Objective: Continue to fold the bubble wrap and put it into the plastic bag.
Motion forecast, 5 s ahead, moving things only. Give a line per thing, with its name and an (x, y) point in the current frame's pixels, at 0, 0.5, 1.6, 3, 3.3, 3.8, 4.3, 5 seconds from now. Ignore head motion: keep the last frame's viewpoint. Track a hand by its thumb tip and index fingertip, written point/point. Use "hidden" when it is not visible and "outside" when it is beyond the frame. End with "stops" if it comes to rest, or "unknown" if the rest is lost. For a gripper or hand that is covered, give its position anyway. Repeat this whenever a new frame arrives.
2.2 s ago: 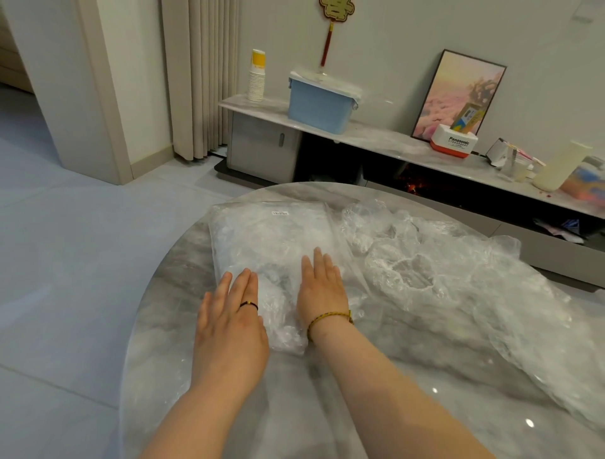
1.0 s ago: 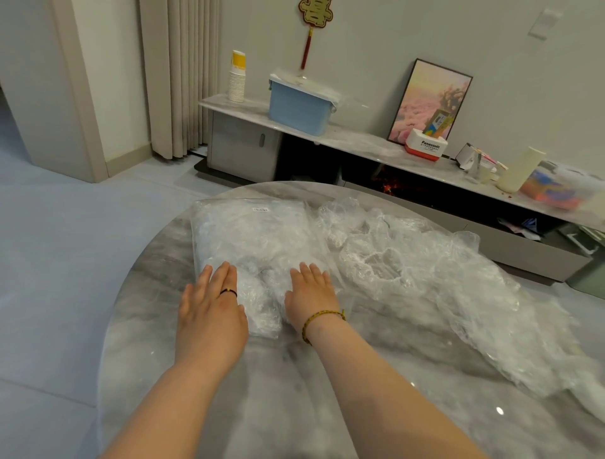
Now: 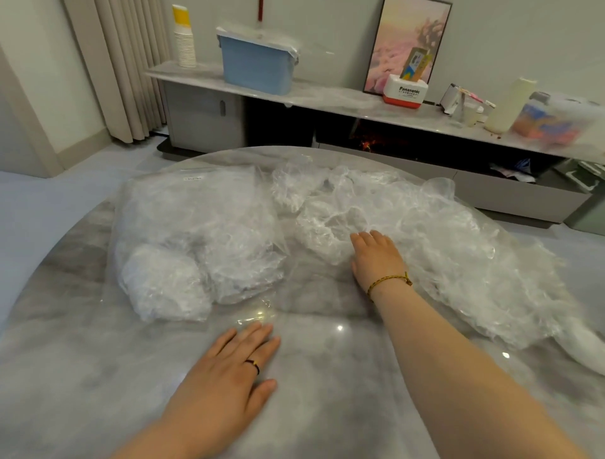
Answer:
clear crinkled bubble wrap: (338, 230) (352, 288) (313, 414) (313, 430) (312, 447) (314, 457) (310, 410) (327, 435)
left hand: (274, 359)/(266, 361) (276, 381)/(283, 339) (265, 412)/(272, 436) (311, 451)/(284, 448) (309, 401)/(300, 351) (297, 418)/(321, 368) (282, 402)/(308, 361) outside
right hand: (358, 246)/(351, 223) (371, 321)/(367, 329) (352, 438)/outside (331, 426)/(321, 445) outside/(327, 372) (381, 410)/(377, 364) outside (353, 397)/(357, 422)

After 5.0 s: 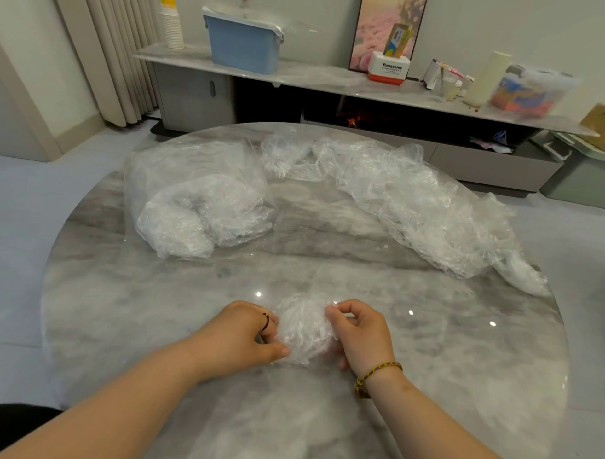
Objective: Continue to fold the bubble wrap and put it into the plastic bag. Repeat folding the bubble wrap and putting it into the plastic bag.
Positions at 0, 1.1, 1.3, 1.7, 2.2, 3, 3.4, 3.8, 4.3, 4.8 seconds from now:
clear plastic bag of wraps: (197, 197) (197, 197) (197, 197) (197, 197) (197, 197) (185, 189) (194, 190) (199, 194) stops
clear crinkled bubble wrap: (304, 327) (288, 329) (288, 328) (292, 326) (270, 327) (208, 194) hidden hidden hidden hidden
left hand: (292, 347)/(267, 363) (282, 323)/(263, 341) (282, 326)/(264, 338) (290, 345)/(283, 284) (170, 231)/(168, 207) (160, 218)/(139, 181) (167, 217)/(154, 193) (226, 244)/(232, 236) (260, 289)/(255, 289) (259, 291)/(257, 281)
right hand: (325, 304)/(327, 317) (288, 331)/(287, 329) (285, 359)/(286, 347) (286, 317)/(293, 299) (287, 303)/(294, 293) (196, 184)/(213, 178) (179, 181)/(214, 167) (248, 191)/(255, 178) (392, 211)/(411, 189) (386, 198)/(383, 199)

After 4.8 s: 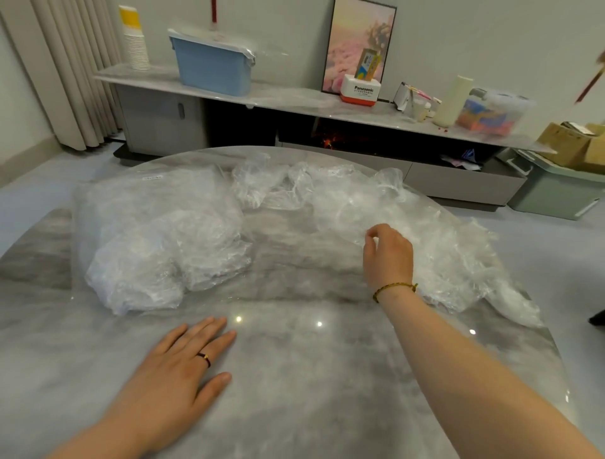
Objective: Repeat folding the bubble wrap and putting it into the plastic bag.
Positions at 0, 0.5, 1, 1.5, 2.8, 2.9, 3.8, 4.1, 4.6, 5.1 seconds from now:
clear crinkled bubble wrap: (357, 216) (287, 379) (290, 406) (272, 407) (277, 387) (279, 393) (281, 403) (281, 407) stops
small crumpled bubble wrap: hidden (346, 336) (346, 311) (348, 305) stops
left hand: (231, 355)/(230, 336) (235, 428)/(268, 350) (236, 423)/(266, 380) outside/(260, 345) (224, 418)/(221, 419) (224, 408)/(221, 412) (269, 435)/(274, 343) (276, 439)/(277, 349) outside/(280, 350) (250, 375)/(246, 322)
right hand: (372, 231)/(368, 231) outside/(278, 446) (330, 362)/(332, 322) (311, 425)/(281, 381) (329, 396)/(366, 414) (335, 393)/(356, 423) (281, 391)/(290, 363) (304, 445)/(286, 343) (294, 440)/(283, 343) (352, 394)/(358, 379)

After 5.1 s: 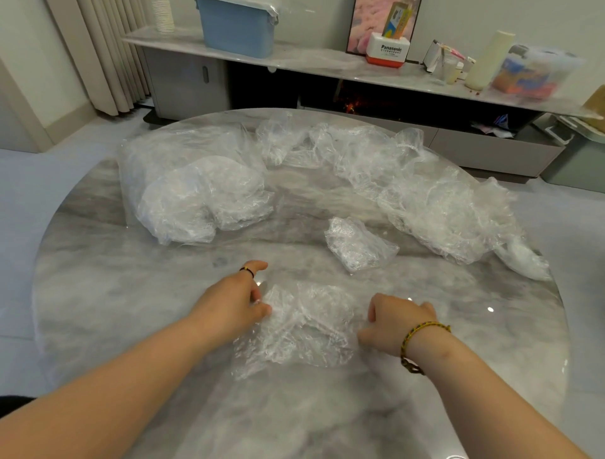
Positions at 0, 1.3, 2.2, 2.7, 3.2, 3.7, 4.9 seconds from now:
clear crinkled bubble wrap: (301, 325) (298, 307) (283, 319) (293, 323) (292, 325) (288, 317) (268, 240)
left hand: (273, 297)/(269, 257) (275, 294)/(271, 314) (291, 299)/(285, 258) (291, 303)/(278, 309) (294, 314)/(275, 327) (287, 297)/(272, 253) (189, 189)/(187, 160)
right hand: (359, 318)/(365, 309) (326, 292)/(328, 303) (295, 302)/(293, 309) (298, 304)/(301, 321) (298, 309)/(304, 330) (296, 333)/(296, 277) (265, 244)/(263, 238)

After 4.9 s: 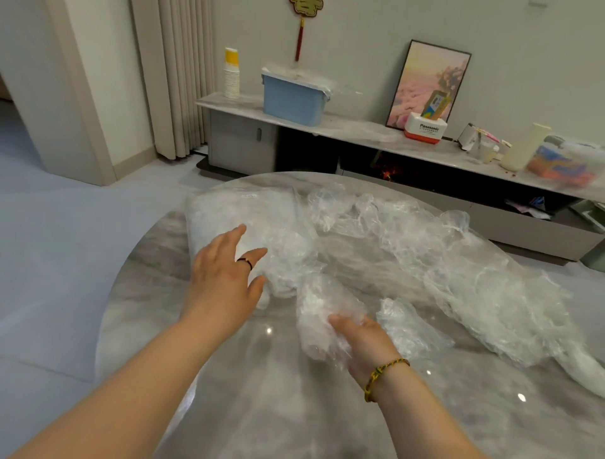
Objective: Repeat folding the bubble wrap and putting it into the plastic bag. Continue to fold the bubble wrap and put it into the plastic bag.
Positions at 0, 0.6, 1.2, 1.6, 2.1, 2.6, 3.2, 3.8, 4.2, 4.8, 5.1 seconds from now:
clear plastic bag of wraps: (251, 238) (254, 245) (258, 244) (252, 252) (259, 245) stops
clear crinkled bubble wrap: (326, 317) (283, 234) (295, 191) (284, 202) hidden hidden hidden hidden hidden hidden hidden
small crumpled bubble wrap: (410, 329) (410, 329) (410, 329) (410, 329) (410, 329) (399, 323) (400, 317) (356, 408) (357, 417) (362, 402) (353, 422)
left hand: (264, 262)/(263, 234) (243, 263)/(259, 225) (227, 238)/(260, 211) (233, 249)/(261, 230) (238, 261)/(253, 218) (260, 293)/(271, 282) (297, 294)/(296, 260) outside/(381, 359) (369, 441)/(377, 387) (331, 439)/(371, 419) (342, 423)/(333, 435)
right hand: (322, 320)/(323, 316) (282, 234)/(281, 235) (287, 190)/(290, 194) (274, 197)/(286, 201) (274, 239)/(283, 216) (396, 340)/(403, 311) (388, 325)/(414, 294) (358, 431)/(359, 369) (377, 387)/(382, 371) (418, 378)/(419, 357) outside/(347, 426)

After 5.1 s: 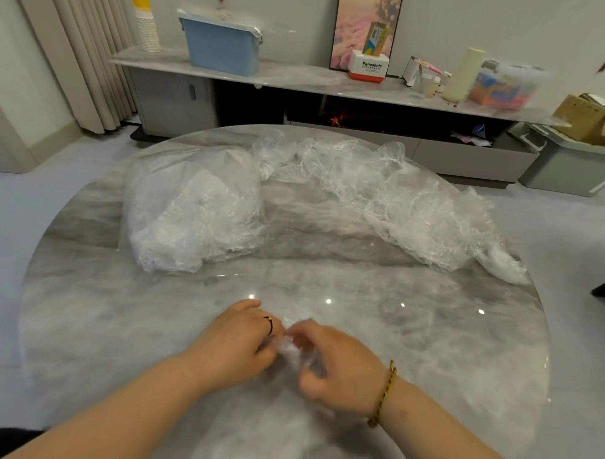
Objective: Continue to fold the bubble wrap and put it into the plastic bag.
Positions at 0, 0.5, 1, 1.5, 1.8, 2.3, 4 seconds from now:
small crumpled bubble wrap: (295, 345) (304, 329) (303, 334) (304, 343) (304, 341) (305, 346) (225, 179)
left hand: (275, 345)/(272, 359) (297, 359)/(296, 327) (288, 316)/(290, 294) (302, 342)/(282, 351) (304, 350)/(284, 356) (299, 335)/(287, 310) (171, 222)/(173, 203)
right hand: (294, 369)/(281, 347) (312, 316)/(333, 336) (332, 313)/(336, 321) (316, 316)/(315, 280) (320, 330)/(314, 281) (308, 319)/(307, 296) (224, 174)/(229, 179)

